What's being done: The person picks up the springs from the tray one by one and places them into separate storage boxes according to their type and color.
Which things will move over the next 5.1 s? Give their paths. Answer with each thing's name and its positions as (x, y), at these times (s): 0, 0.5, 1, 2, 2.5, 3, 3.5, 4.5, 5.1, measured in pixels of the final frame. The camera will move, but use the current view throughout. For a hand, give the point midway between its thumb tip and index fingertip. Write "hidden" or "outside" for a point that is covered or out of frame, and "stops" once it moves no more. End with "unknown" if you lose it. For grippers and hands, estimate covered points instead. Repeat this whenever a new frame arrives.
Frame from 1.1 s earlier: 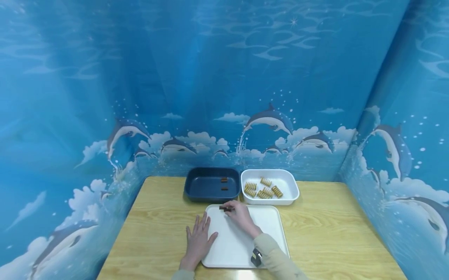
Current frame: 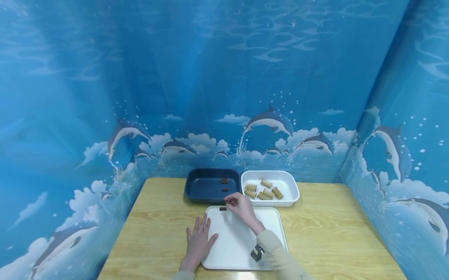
small brown spring: (229, 201) (225, 182) stops
small brown spring: (223, 208) (223, 208) (223, 208) (223, 208) (223, 208) (222, 209) (222, 210) (231, 206) (233, 191)
right hand: (225, 202) (225, 185) (222, 193) (223, 196) (219, 208) (219, 211) (219, 212) (225, 207) (227, 192)

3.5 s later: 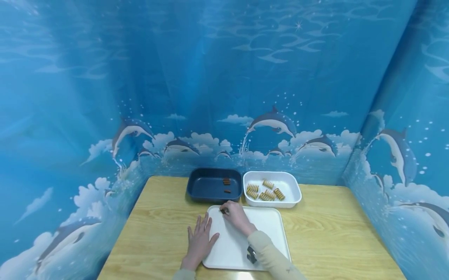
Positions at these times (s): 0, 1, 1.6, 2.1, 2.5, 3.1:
small brown spring: (223, 210) (233, 206) (235, 191) (227, 182) (226, 182) hidden
right hand: (221, 212) (226, 207) (229, 192) (225, 184) (226, 185) (224, 181)

